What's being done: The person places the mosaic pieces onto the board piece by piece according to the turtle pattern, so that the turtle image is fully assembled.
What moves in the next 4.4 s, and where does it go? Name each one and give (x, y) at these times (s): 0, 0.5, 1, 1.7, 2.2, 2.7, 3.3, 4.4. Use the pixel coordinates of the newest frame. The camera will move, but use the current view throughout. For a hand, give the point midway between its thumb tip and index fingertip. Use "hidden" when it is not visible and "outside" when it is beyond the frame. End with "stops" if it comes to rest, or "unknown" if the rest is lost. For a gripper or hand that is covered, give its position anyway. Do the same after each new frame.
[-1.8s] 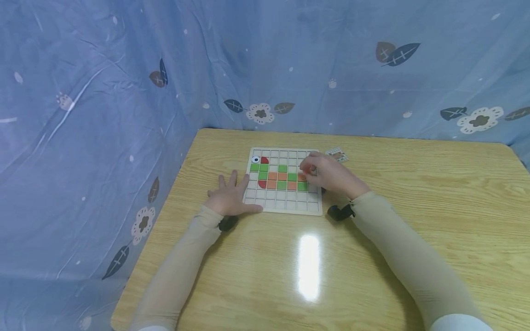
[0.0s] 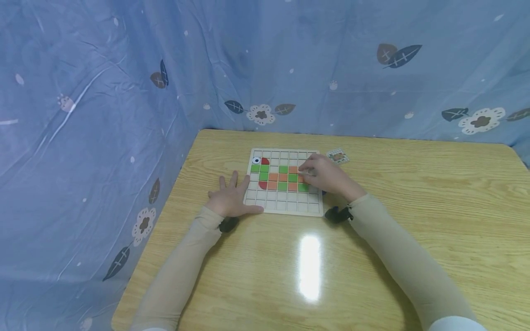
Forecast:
red quarter-circle tile: (325, 175) (325, 175) (326, 174) (326, 173) (328, 175) (328, 175) (299, 169) (274, 170)
right hand: (302, 175) (321, 180) (327, 179) (324, 177) (325, 180) (324, 181) (296, 174) (273, 172)

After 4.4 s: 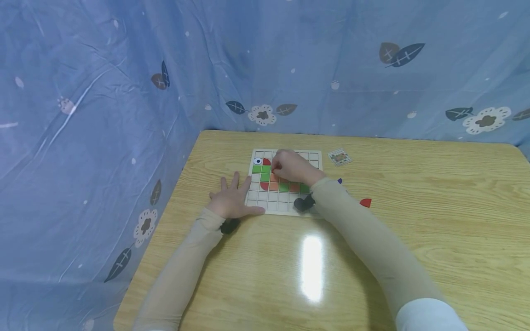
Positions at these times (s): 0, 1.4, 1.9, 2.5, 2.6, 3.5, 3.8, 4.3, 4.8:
red quarter-circle tile: (366, 202) hidden hidden (367, 201) (366, 202) (364, 211) (355, 202) (332, 181) (312, 169)
right hand: (275, 173) (295, 176) (327, 185) (362, 201) (364, 205) (361, 216) (352, 208) (327, 187) (310, 174)

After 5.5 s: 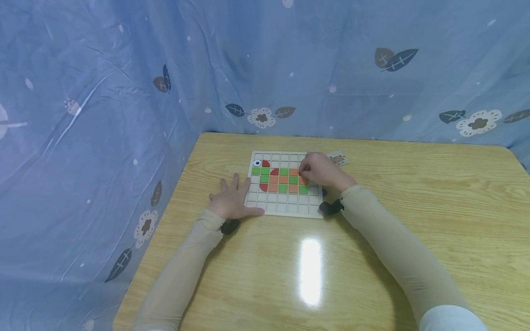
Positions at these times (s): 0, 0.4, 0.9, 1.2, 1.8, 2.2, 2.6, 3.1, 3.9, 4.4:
blue semicircle tile: (336, 183) (336, 183) (336, 183) (336, 183) (337, 183) (338, 183) (334, 183) (332, 183) (316, 178) (315, 179)
right hand: (302, 173) (303, 175) (316, 171) (329, 172) (334, 183) (334, 184) (333, 185) (328, 187) (313, 181) (314, 181)

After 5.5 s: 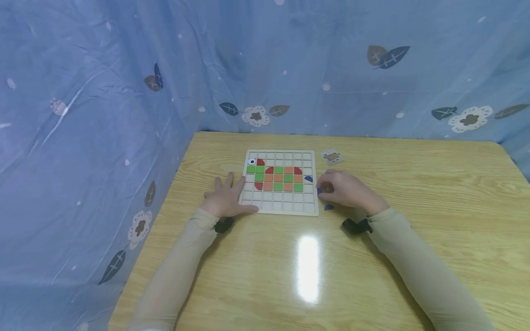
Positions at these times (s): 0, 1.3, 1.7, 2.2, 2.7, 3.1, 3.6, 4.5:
blue semicircle tile: (320, 191) (323, 190) (323, 189) (299, 189) (271, 191) (268, 194) stops
right hand: (321, 194) (323, 193) (321, 193) (296, 194) (268, 196) (265, 198) (266, 201) (295, 200)

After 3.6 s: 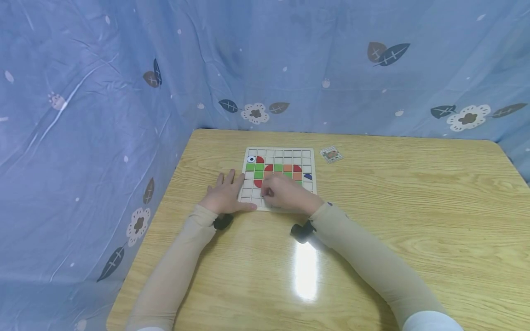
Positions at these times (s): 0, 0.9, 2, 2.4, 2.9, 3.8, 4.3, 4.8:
blue semicircle tile: (330, 203) hidden (328, 204) (328, 205) (329, 203) (295, 190) (288, 191) (288, 194)
right hand: (265, 198) (295, 197) (327, 206) (327, 208) (327, 208) (292, 195) (285, 196) (287, 197)

